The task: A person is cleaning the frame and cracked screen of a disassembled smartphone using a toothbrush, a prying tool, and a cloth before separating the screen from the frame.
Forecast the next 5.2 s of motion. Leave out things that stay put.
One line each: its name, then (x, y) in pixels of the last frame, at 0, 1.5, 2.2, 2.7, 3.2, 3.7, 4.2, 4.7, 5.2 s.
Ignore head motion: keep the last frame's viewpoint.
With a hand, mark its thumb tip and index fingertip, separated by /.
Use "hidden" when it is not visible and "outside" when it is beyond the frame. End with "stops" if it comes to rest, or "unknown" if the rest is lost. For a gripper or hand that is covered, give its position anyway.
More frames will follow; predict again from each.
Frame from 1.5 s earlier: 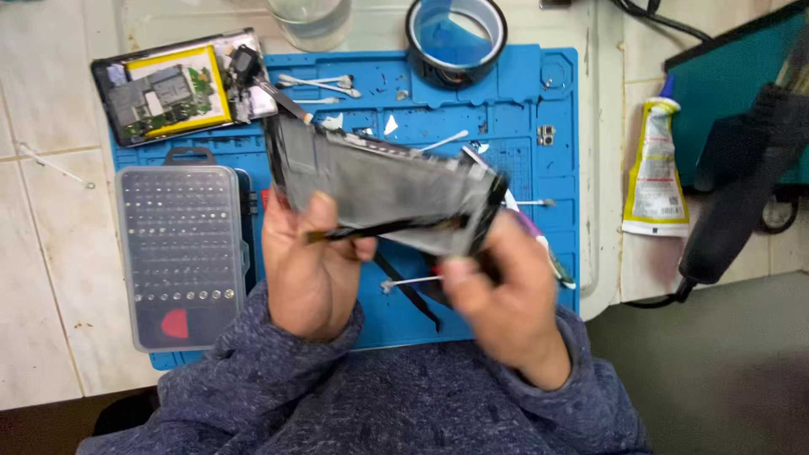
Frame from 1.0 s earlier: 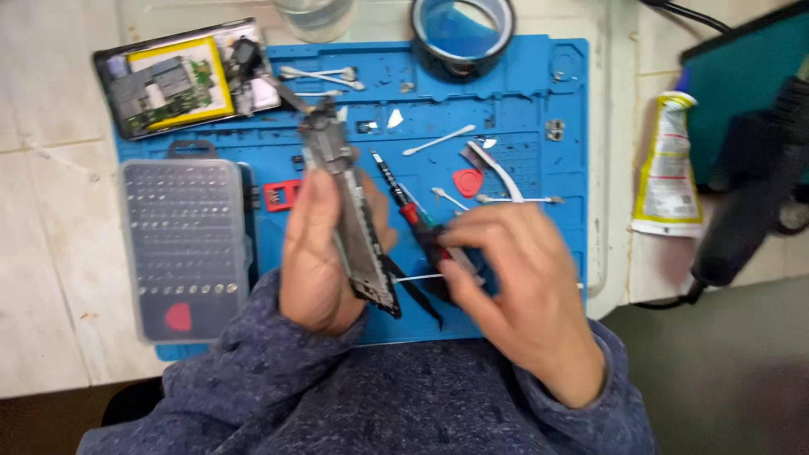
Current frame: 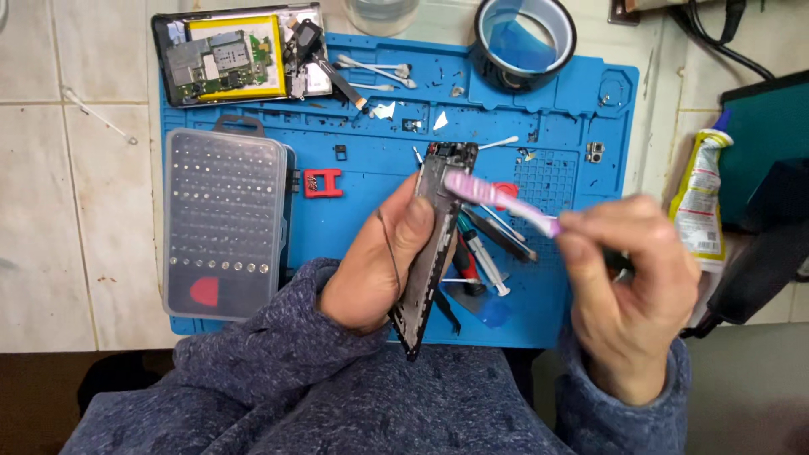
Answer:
cracked phone screen with frame: (434, 243) (439, 247) (485, 273) (481, 276) (486, 315) (483, 304) (468, 258) (417, 215) (508, 258)
purple and white toothbrush: (537, 220) (506, 307) (602, 249) (585, 244) (615, 271) (587, 348) (634, 265) (474, 316) (690, 292)
left hand: (427, 203)/(469, 183) (414, 203)/(469, 184) (507, 346)/(505, 191) (508, 343)/(499, 204) (483, 384)/(515, 255) (495, 369)/(525, 245) (489, 328)/(484, 178) (383, 172)/(435, 138) (506, 308)/(398, 117)
right hand: (568, 232)/(576, 226) (537, 314)/(532, 307) (563, 289)/(541, 269) (621, 277)/(621, 248) (631, 275)/(674, 282) (614, 354)/(641, 338) (628, 293)/(662, 259) (429, 323)/(454, 273) (590, 278)/(603, 276)

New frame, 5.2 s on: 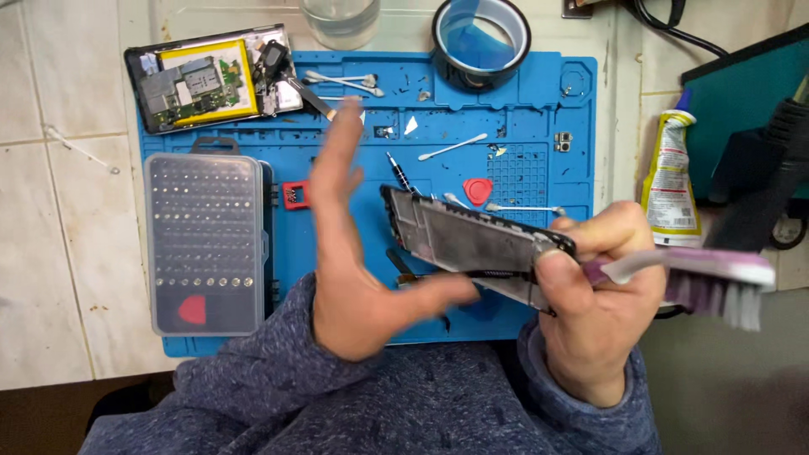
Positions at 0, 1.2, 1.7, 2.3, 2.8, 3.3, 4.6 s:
cracked phone screen with frame: (478, 249) (438, 298) (437, 319) (439, 316) (398, 281) (402, 273) (401, 253)
purple and white toothbrush: (645, 263) (537, 278) (595, 222) (569, 222) (495, 212) (502, 200) (479, 205)
left hand: (467, 294)/(350, 122) (452, 371)/(465, 204) (430, 413)/(472, 238) (435, 405)/(477, 236) (385, 240)/(441, 196) (391, 216)/(453, 201) (397, 198)/(480, 223)
right hand: (554, 260)/(571, 258) (580, 284)/(581, 257) (631, 244)/(629, 220) (605, 243)/(607, 217) (529, 231)/(529, 213) (529, 219)/(534, 203) (495, 222)/(512, 212)

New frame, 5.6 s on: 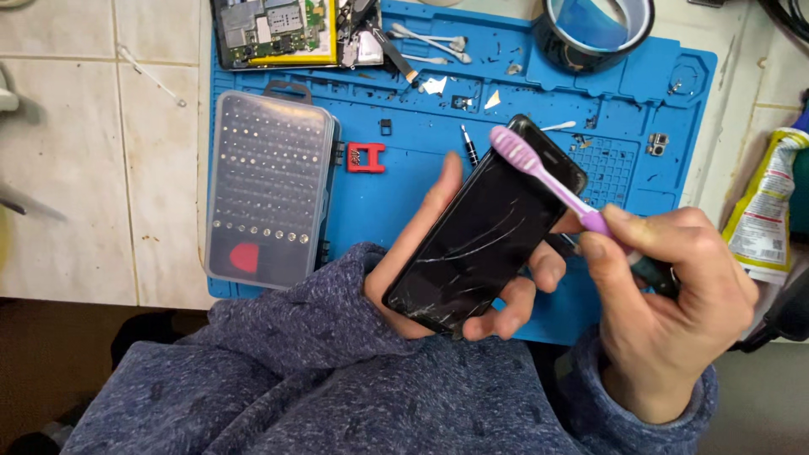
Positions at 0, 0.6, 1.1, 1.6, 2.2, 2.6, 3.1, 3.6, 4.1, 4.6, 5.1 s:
cracked phone screen with frame: (484, 230) (484, 233) (512, 239) (538, 241) (545, 240) (542, 238) (536, 236) (535, 241) (467, 207) (440, 184) (487, 234)
purple and white toothbrush: (575, 203) (632, 207) (626, 216) (650, 315) (658, 249) (647, 296) (729, 260) (632, 278) (687, 258) (507, 343) (689, 327)
left hand: (448, 159)/(584, 222) (455, 168)/(597, 226) (521, 246)/(546, 195) (575, 298)/(548, 171) (570, 296)/(552, 180) (569, 298)/(534, 167) (557, 268)/(534, 161) (563, 290)/(531, 156) (455, 208)/(522, 136) (380, 149)/(509, 120) (459, 245)/(518, 174)
right hand: (590, 222)/(615, 215) (647, 242)/(674, 223) (536, 271)/(556, 248) (590, 261)/(593, 289) (628, 254)/(611, 275) (619, 247)/(605, 272) (654, 239)/(639, 250) (590, 237)/(593, 269) (613, 245)/(611, 266) (440, 309)/(472, 283) (609, 304)/(607, 270)

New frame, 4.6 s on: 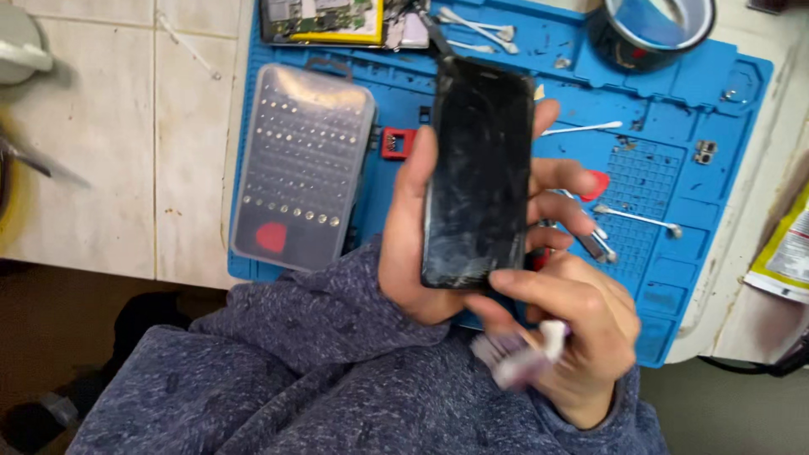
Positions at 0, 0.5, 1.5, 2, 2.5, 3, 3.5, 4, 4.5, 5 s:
cracked phone screen with frame: (480, 174) (531, 227) (518, 213) (512, 239) (462, 227) (473, 221) (527, 204) (536, 215) (551, 236) (564, 289)
purple and white toothbrush: (541, 344) (754, 339) (732, 272) (801, 340) (650, 361) (599, 332) (680, 342) (714, 288) (647, 224) (625, 194)
left hand: (420, 134)/(558, 113) (512, 233)/(573, 165) (575, 256)/(525, 174) (560, 313)/(532, 141) (567, 286)/(512, 136) (591, 286)/(536, 140) (600, 291)/(568, 146) (518, 244)/(618, 157) (499, 240)/(647, 246) (516, 285)/(573, 365)
right hand: (470, 304)/(506, 280) (658, 310)/(649, 276) (641, 304)/(626, 251) (639, 305)/(673, 287) (582, 291)/(594, 286) (558, 306)/(581, 311) (607, 317)/(618, 308) (652, 279)/(634, 318) (637, 224)/(649, 216) (690, 281)/(708, 248)

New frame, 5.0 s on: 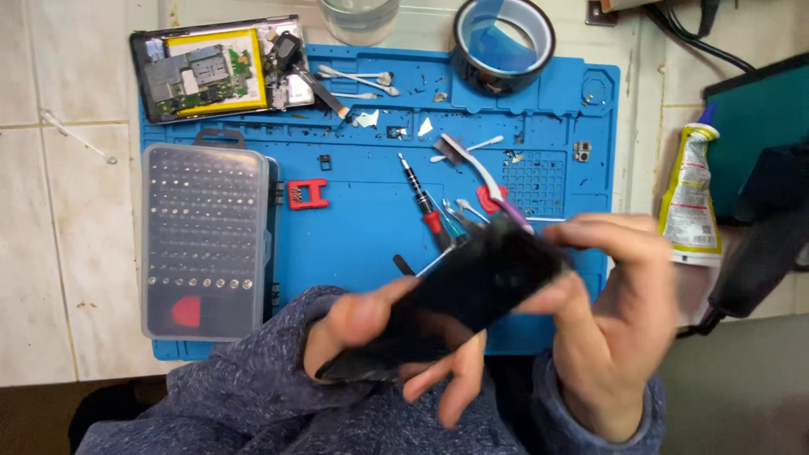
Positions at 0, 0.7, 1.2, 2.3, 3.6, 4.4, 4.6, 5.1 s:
cracked phone screen with frame: (449, 301) (495, 341) (494, 320) (462, 326) (441, 285) (417, 285) (379, 257) (329, 231)
left hand: (384, 311)/(468, 372) (435, 407)/(539, 306) (472, 395)/(517, 251) (419, 345)/(465, 406) (397, 241)/(417, 181) (378, 248)/(404, 212) (319, 227)/(401, 199) (214, 213)/(364, 154)
right hand: (556, 269)/(570, 235) (552, 359)/(672, 422) (550, 350)/(668, 405) (503, 298)/(591, 265) (448, 391)/(498, 376) (425, 403)/(483, 377) (441, 346)/(451, 330) (517, 261)/(516, 273)

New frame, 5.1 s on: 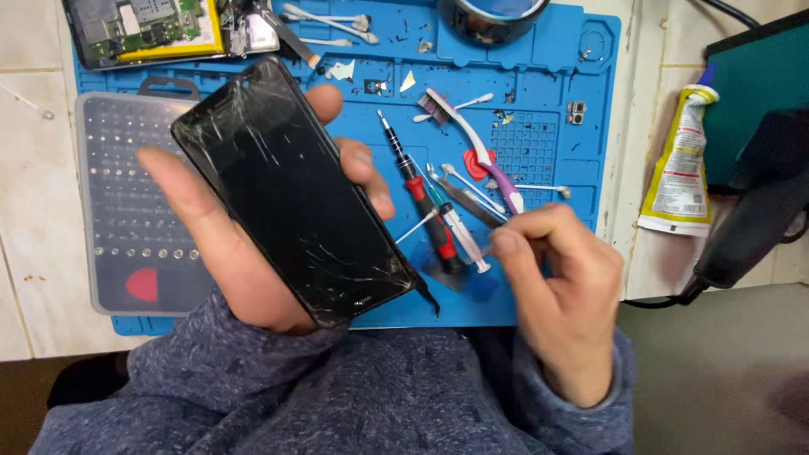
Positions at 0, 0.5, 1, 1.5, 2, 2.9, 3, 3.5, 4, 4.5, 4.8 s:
cracked phone screen with frame: (293, 192) (295, 190) (307, 200) (303, 202) (316, 213) (337, 231) (340, 232) (368, 255) (374, 239) stops
thin dark metal prying tool: (445, 273) (445, 273) (445, 273) (424, 262) (438, 259) (476, 252) (486, 246) (490, 172) (492, 143) (490, 155) (487, 151)
left hand: (153, 167)/(332, 102) (161, 165)/(325, 105) (181, 157)/(355, 112) (172, 161)/(360, 119) (187, 163)/(386, 133) (231, 152)/(416, 155) (239, 153)/(419, 161) (276, 179)/(447, 199) (277, 178)/(432, 223) (292, 191)/(421, 188) (290, 186)/(427, 197)
right hand: (504, 230)/(502, 242) (426, 278)/(450, 260) (423, 288)/(437, 250) (420, 269)/(443, 246) (427, 275)/(464, 246) (479, 263)/(516, 276) (486, 260)/(516, 264) (488, 194)/(521, 144) (472, 175)/(479, 181) (461, 172)/(468, 200) (459, 166)/(464, 194)

